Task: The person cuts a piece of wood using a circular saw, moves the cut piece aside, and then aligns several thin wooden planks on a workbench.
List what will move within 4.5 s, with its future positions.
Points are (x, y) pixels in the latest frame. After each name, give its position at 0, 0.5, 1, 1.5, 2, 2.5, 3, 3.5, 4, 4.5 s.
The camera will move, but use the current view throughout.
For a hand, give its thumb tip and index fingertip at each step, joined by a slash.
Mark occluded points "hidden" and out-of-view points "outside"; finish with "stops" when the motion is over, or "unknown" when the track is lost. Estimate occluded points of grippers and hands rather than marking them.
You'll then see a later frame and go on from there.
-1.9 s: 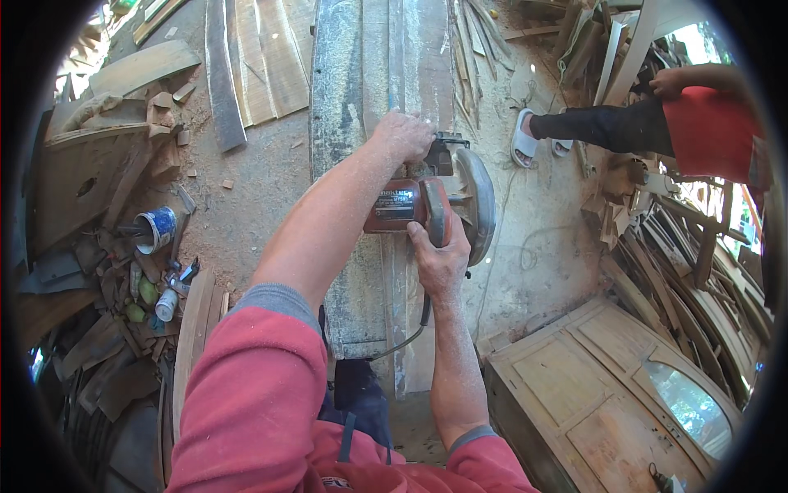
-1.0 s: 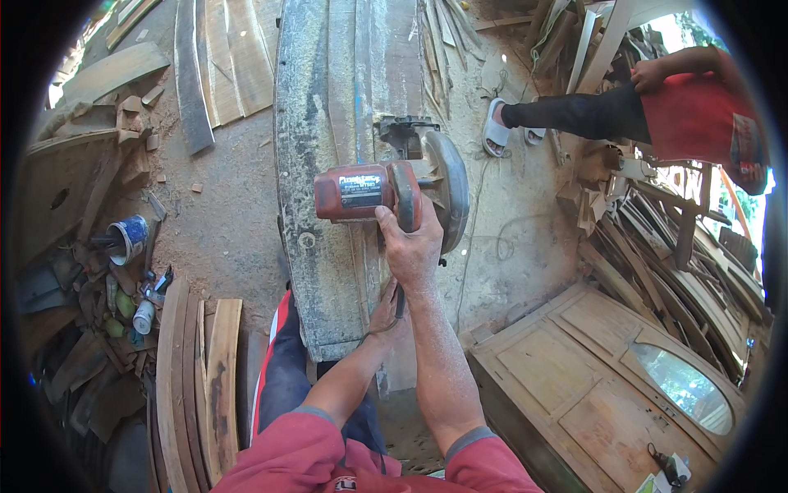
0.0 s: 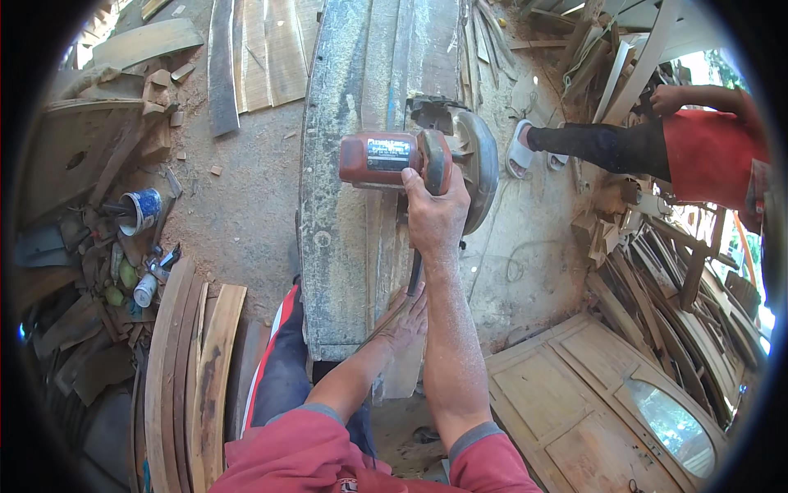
red circular saw: (422, 163) (426, 139) (429, 117) (425, 90) (429, 67) (432, 47) (431, 30) (434, 10) outside outside
light brown wooden plank: (409, 253) (410, 234) (411, 215) (410, 196) (418, 177) (421, 162) (424, 150) (426, 141) (429, 135) (432, 128)
left hand: (422, 315)/(431, 297) (422, 325)/(431, 300) (417, 324)/(425, 297) (412, 325)/(422, 301) (418, 331)/(425, 303) (422, 333)/(430, 307) stops
right hand: (410, 174)/(430, 155) (413, 144)/(429, 131) (419, 117)/(432, 110) (416, 90)/(430, 84) (418, 64)/(431, 64) (427, 41)/(434, 35) (428, 19)/(433, 17) outside outside outside

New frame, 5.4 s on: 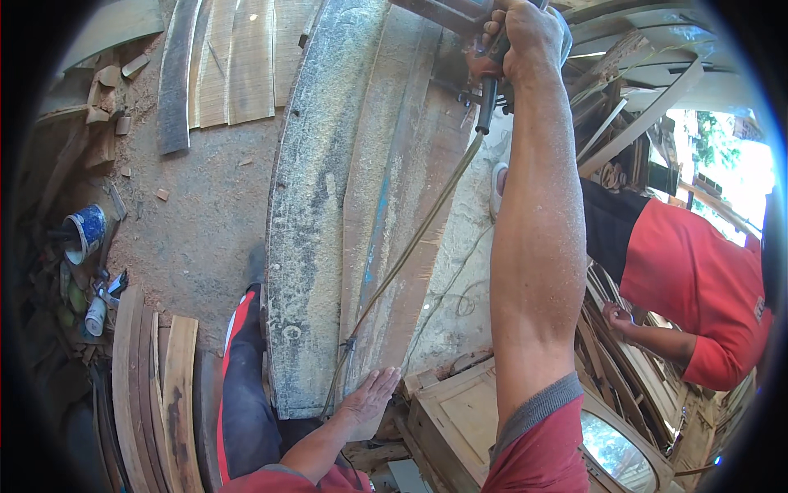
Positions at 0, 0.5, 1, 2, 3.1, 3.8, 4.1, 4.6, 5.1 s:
red circular saw: (483, 25) (477, 5) (508, 77) (377, 453) (358, 405) hidden hidden hidden (358, 403)
light brown wooden plank: (424, 197) (430, 187) (423, 204) (383, 385) (394, 369) (376, 306) (372, 291) (378, 243) (380, 226)
thin wooden offcut strip: hidden hidden hidden (428, 296) (428, 296) (404, 249) (412, 239) (472, 299) (567, 151)
left hand: (391, 397)/(398, 375) (392, 397)/(400, 377) (387, 397)/(396, 377) (381, 390)/(390, 373) (396, 368)/(387, 359) (392, 369)/(386, 369) (397, 369)/(389, 366) (391, 363)/(384, 360) (390, 364)/(383, 360)
right hand: outside outside (528, 35)/(536, 23) (366, 437)/(369, 428) (348, 382)/(350, 379) (362, 289)/(375, 285) (376, 294)/(381, 291) (411, 334)/(420, 324) (515, 238)/(535, 214)

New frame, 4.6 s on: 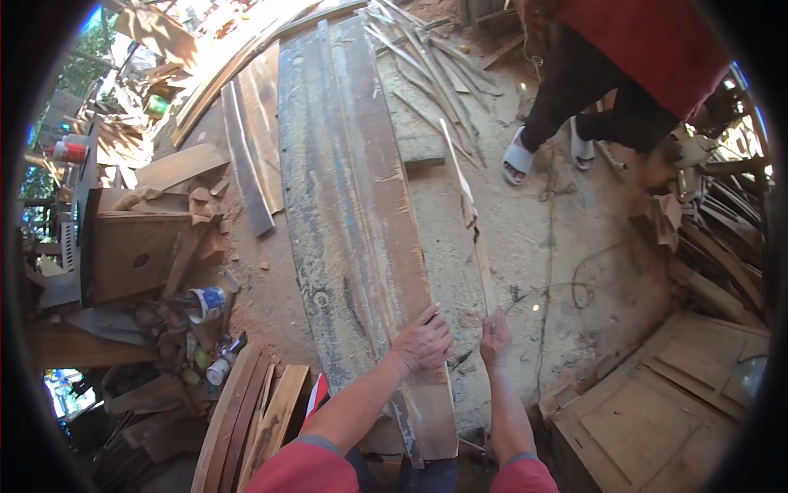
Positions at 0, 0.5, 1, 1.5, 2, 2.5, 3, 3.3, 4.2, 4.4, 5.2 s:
light brown wooden plank: (388, 216) (387, 204) (404, 227) (406, 225) (380, 268) (331, 312) (305, 337) (302, 385) (255, 344) (207, 316) (148, 212)
thin wooden offcut strip: (472, 216) (415, 46) hidden hidden hidden hidden hidden hidden hidden hidden hidden
left hand: (452, 345)/(444, 343) (452, 345)/(444, 342) (447, 340)/(448, 330) (404, 319)/(404, 284) (398, 337)/(405, 315) (340, 388)/(354, 380) (313, 406)/(330, 406) (297, 408)/(310, 406) (212, 358)/(219, 356) (204, 347)/(210, 344) (150, 255)/(161, 236)
right hand: (488, 320)/(497, 307) (456, 131)/(471, 106) (444, 375)/(444, 371) (447, 404)/(462, 394) (421, 477)/(435, 469) outside outside outside (290, 457)/(324, 469) (219, 400)/(239, 407) (123, 196)/(131, 188)

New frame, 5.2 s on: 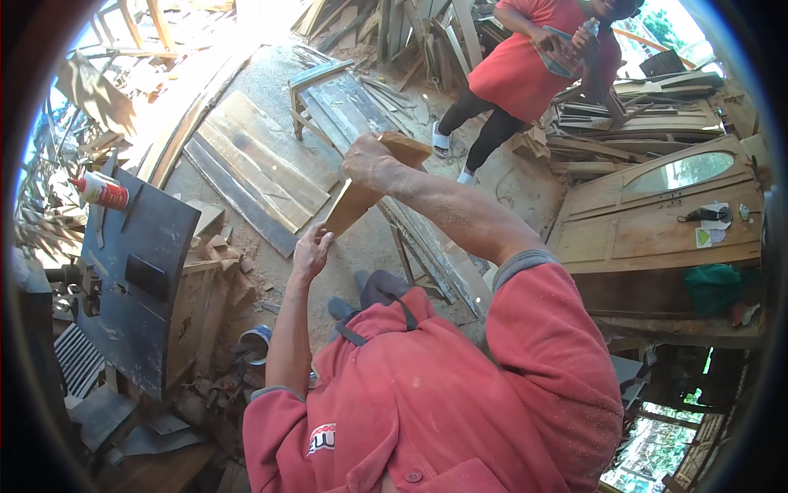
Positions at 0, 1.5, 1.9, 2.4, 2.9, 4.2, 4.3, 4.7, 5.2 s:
light brown wooden plank: (367, 185) (341, 102) (311, 113) (241, 118) (257, 158) (290, 151) stops
dark wooden plank: (238, 197) (238, 197) (238, 197) (238, 197) (238, 197) (243, 209) (241, 208) (225, 176) (206, 162)
left hand: (332, 234)/(325, 223) (316, 244)/(306, 235) (315, 177)/(307, 166) (249, 141)/(247, 142) (223, 143)/(222, 145) (238, 206)/(233, 203) (242, 201)/(237, 196) (258, 199)/(254, 194) (273, 200)/(271, 188)
right hand: (363, 171)/(363, 167) (345, 137)/(345, 135) (296, 157)/(296, 152) (313, 208)/(325, 190) (296, 196)/(303, 194) (321, 170)/(323, 166) (333, 177)/(334, 173) (353, 183)/(351, 175) (356, 179)/(356, 175)

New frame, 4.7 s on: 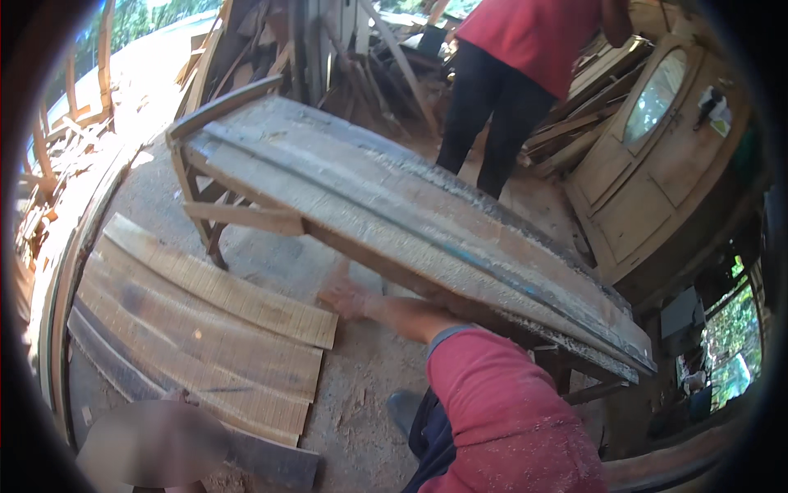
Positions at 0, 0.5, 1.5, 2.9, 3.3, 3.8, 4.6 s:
light brown wooden plank: (222, 290) (222, 290) (222, 290) (222, 290) (222, 290) (222, 290) (195, 273)
dark wooden plank: (129, 376) (93, 354) (183, 420) (217, 352) (226, 331) (222, 329) (210, 324)
short dusty wooden block: (335, 279) (341, 292) (349, 288) stops
left hand: (198, 407)/(188, 398) (224, 397)/(211, 376) (172, 407)/(160, 408) (176, 347)/(182, 357) (198, 328)/(199, 337) (193, 325)/(193, 329) (218, 351)/(190, 342)
right hand: (345, 316)/(334, 304) (348, 308)/(342, 301) (318, 454)/(316, 440) (337, 403)/(349, 405) (340, 361)/(345, 364) (335, 359)/(339, 360) (185, 285)/(191, 267)

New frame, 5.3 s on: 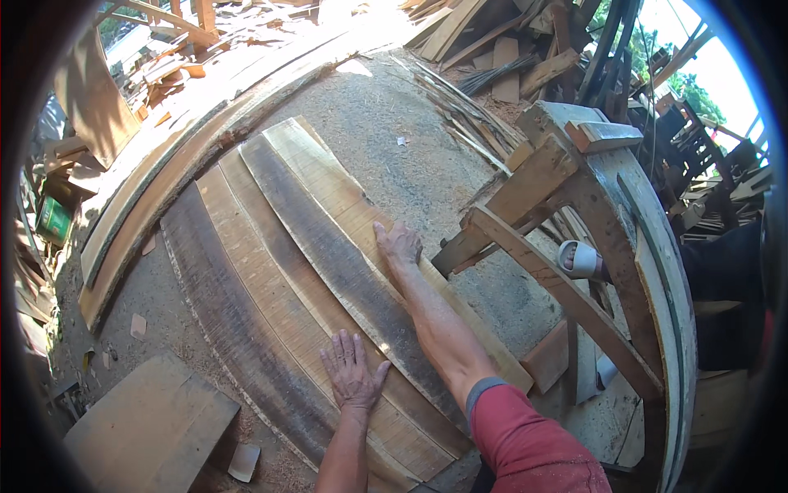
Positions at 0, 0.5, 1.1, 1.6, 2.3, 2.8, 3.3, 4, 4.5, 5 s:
light brown wooden plank: (384, 240) (379, 238) (387, 244) (402, 265) (422, 301) (407, 292) (407, 290) (422, 300) (414, 289) (406, 286)
dark wooden plank: (345, 277) (345, 277) (345, 277) (345, 277) (354, 315) (359, 313) (366, 316) (375, 331) (380, 324) (379, 332)
left hand: (390, 363)/(355, 336) (393, 361)/(362, 333) (396, 357)/(363, 329) (390, 348)/(346, 321) (387, 330)/(338, 315) (390, 334)/(340, 319) (392, 329)/(341, 318) (388, 328)/(344, 311) (390, 329)/(348, 313) (351, 302)/(306, 290)
right hand: (379, 225)/(398, 229) (392, 242)/(412, 241) (397, 239)/(412, 238) (484, 341)/(498, 321) (481, 363)/(494, 348) (480, 368)/(492, 351) (480, 367)/(493, 350) (508, 387)/(516, 371) (505, 384)/(514, 370) (470, 354)/(479, 330)

